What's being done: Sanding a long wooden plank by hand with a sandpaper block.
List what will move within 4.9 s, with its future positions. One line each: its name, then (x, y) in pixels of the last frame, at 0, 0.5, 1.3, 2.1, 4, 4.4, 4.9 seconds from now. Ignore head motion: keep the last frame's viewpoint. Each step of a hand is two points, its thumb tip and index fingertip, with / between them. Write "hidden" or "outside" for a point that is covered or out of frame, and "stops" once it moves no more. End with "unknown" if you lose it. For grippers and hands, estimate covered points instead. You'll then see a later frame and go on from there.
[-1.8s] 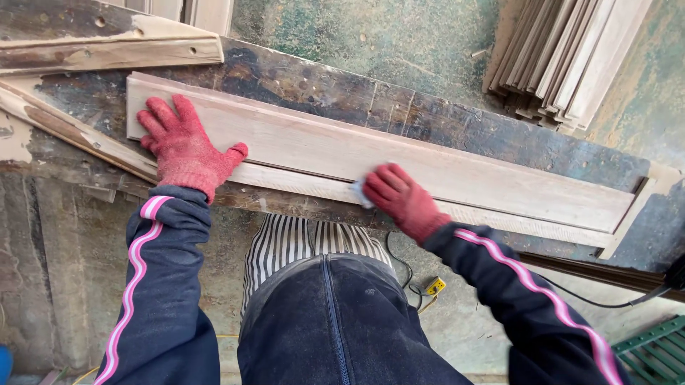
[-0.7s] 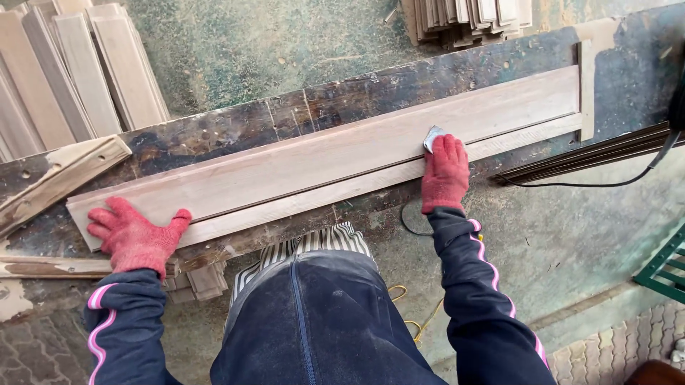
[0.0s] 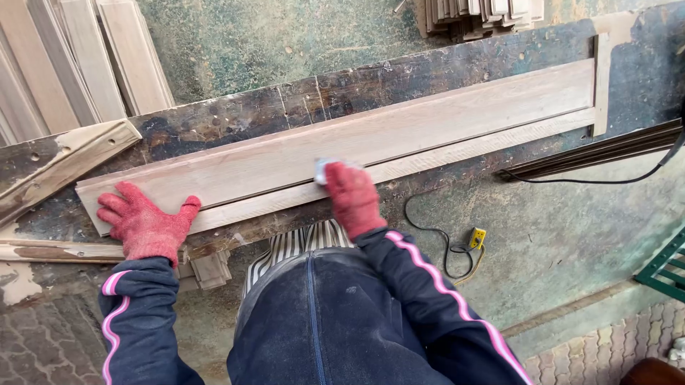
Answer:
long wide pale wooden plank: (345, 144) (341, 142) (340, 145) (339, 147) (333, 158) (340, 154) (357, 142)
small pale blue sandpaper block: (326, 171) (369, 153) (311, 173) (507, 114) (468, 125) (506, 109) (498, 107)
left hand: (196, 202)/(119, 186) (197, 200)/(119, 184) (197, 202)/(117, 187) (192, 202)/(115, 187) (171, 214)/(126, 213) (178, 210)/(128, 205) (198, 202)/(122, 189)
right hand: (321, 180)/(329, 169) (365, 157)/(373, 152) (323, 180)/(307, 163) (494, 127)/(507, 114) (445, 149)/(458, 127) (472, 137)/(483, 121) (474, 136)/(489, 110)

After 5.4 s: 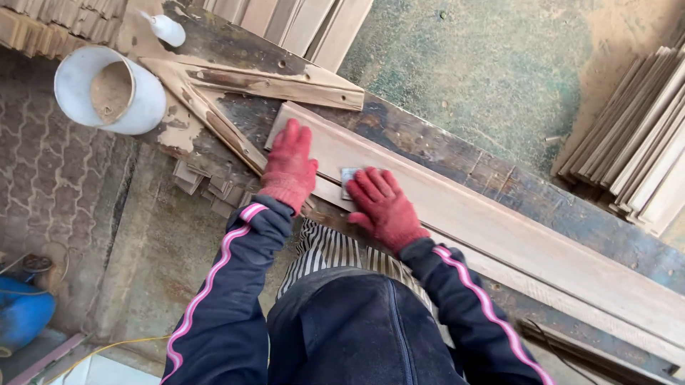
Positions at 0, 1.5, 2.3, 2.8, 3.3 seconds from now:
long wide pale wooden plank: (476, 225) (469, 201) (467, 195) (488, 201) (485, 203)
small pale blue sandpaper block: (352, 182) (428, 178) (497, 197) (491, 186) (387, 151)
left hand: (313, 160)/(300, 125) (289, 150)/(290, 149) (295, 145)/(294, 145) (303, 144)/(298, 143) (304, 143)/(296, 142)
right hand: (351, 222)/(354, 184) (400, 206)/(420, 175) (455, 197)/(487, 185) (454, 196)/(485, 181) (360, 181)/(378, 150)

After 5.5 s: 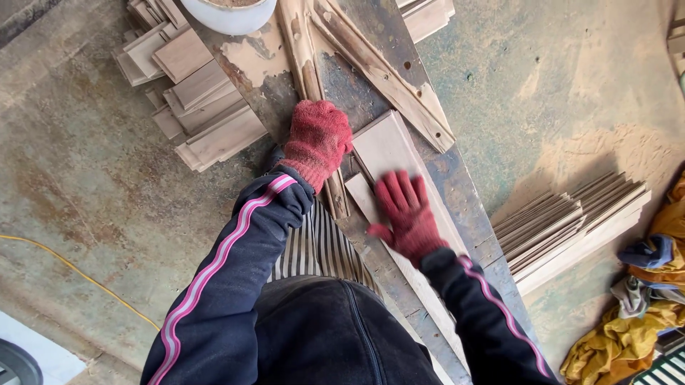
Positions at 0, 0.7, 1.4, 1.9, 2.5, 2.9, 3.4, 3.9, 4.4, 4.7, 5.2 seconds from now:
long wide pale wooden plank: (441, 230) (447, 237) (458, 252) (452, 263) (452, 269) stops
small pale blue sandpaper block: hidden hidden hidden (422, 142) (424, 136) (426, 132) (416, 176) (416, 157) (432, 215) (415, 192) (382, 149)
left hand: (338, 120)/(336, 115) (346, 140)/(341, 149) (347, 139)/(348, 134) (350, 138)/(344, 134) (346, 140)/(345, 135) (345, 141)/(349, 137) (347, 142)/(358, 135) (347, 143)/(356, 133) (345, 142)/(355, 134) (346, 142)/(358, 133) (341, 144)/(350, 133)
right hand: (361, 235)/(372, 179) (370, 234)/(381, 183) (343, 198)/(364, 140) (360, 163)/(398, 133) (352, 115)/(394, 100) (365, 119)/(403, 105) (367, 167)/(408, 154) (361, 149)/(404, 135) (397, 187)/(435, 196) (383, 168)/(422, 156) (333, 138)/(370, 124)

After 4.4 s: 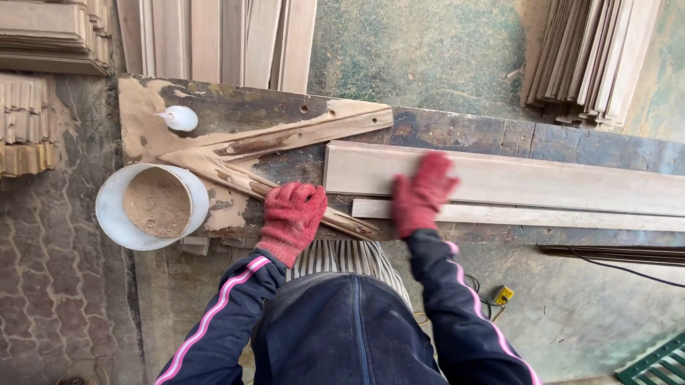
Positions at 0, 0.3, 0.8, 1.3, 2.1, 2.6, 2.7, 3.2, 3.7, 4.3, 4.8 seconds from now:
long wide pale wooden plank: (514, 182) (514, 182) (514, 182) (514, 182) (514, 182) (514, 182) (514, 182) (514, 182) (514, 182) (505, 186) (526, 203)
small pale blue sandpaper block: (441, 167) (408, 169) (352, 174) (384, 182) hidden hidden hidden hidden hidden hidden hidden
left hand: (325, 201)/(324, 189) (325, 201)/(324, 188) (324, 204)/(321, 193) (322, 199)/(319, 192) (310, 196)/(307, 191) (311, 196)/(303, 192) (312, 195)/(304, 190) (310, 196)/(302, 190) (311, 194)/(303, 185) (320, 152)/(314, 158) (299, 165)/(339, 156)
right hand: (394, 178)/(428, 152) (370, 180)/(384, 143) (315, 207)/(327, 169) (341, 218)/(350, 181) (427, 226)/(406, 193) (342, 233)/(314, 196) (368, 237)/(343, 199) (357, 230)/(338, 187) (322, 203)/(318, 149) (445, 189)/(473, 170) (522, 204)/(543, 181)

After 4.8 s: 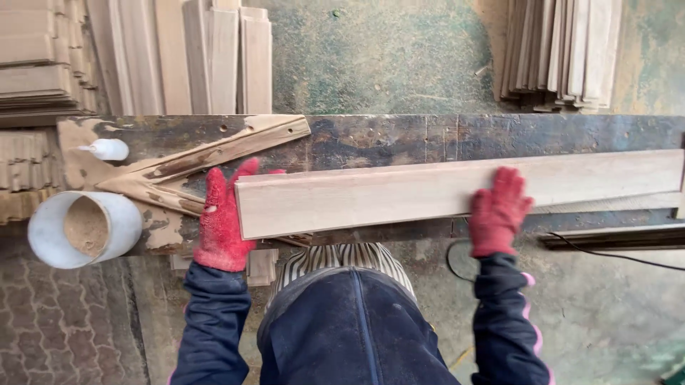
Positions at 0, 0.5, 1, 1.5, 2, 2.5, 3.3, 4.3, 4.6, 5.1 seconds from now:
long wide pale wooden plank: (466, 190) (443, 215) (446, 222) (448, 230) (437, 210) (447, 206) (431, 207) (465, 204) (421, 227) (352, 237)
small pale blue sandpaper block: hidden (263, 181) hidden hidden hidden hidden (285, 208) hidden hidden (222, 201)
left hand: (208, 174)/(255, 164) (193, 175)/(254, 158) (178, 158)/(252, 151) (195, 191)/(248, 156) (180, 160)/(251, 152) (181, 170)/(244, 161) (176, 155)/(259, 148) (109, 198)/(195, 173) (79, 208)/(181, 178) (109, 194)/(207, 166)
right hand: (472, 192)/(491, 167) (202, 268)/(217, 187) (275, 238)/(302, 183) (306, 215)/(336, 168) (358, 194)/(389, 159) (448, 174)/(477, 152) (216, 294)/(231, 210) (362, 205)/(390, 164) (390, 205)/(414, 170) (164, 295)/(169, 209)

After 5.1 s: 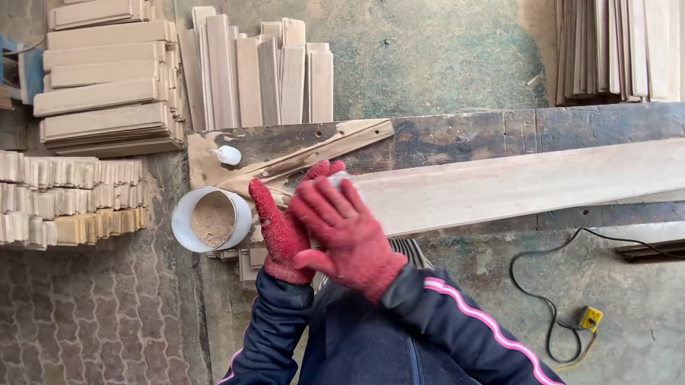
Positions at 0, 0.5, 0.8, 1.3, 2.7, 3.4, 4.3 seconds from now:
long wide pale wooden plank: (508, 185) (520, 179) (521, 170) (516, 170) (536, 175) (565, 166) (539, 172)
small pale blue sandpaper block: (342, 187) (356, 203) (410, 199) (490, 193) hidden (611, 158) (570, 190)
left hand: (251, 184)/(321, 161) (258, 168)/(324, 152) (248, 167)/(314, 151) (252, 164)/(310, 147) (260, 185)/(325, 159) (320, 305)/(347, 222) (369, 219)/(360, 190)
right hand: (300, 266)/(300, 195) (314, 282)/(319, 206) (473, 203)/(501, 169) (436, 221)/(451, 184) (428, 192)/(445, 149) (557, 175)/(580, 151) (508, 235)/(544, 186)

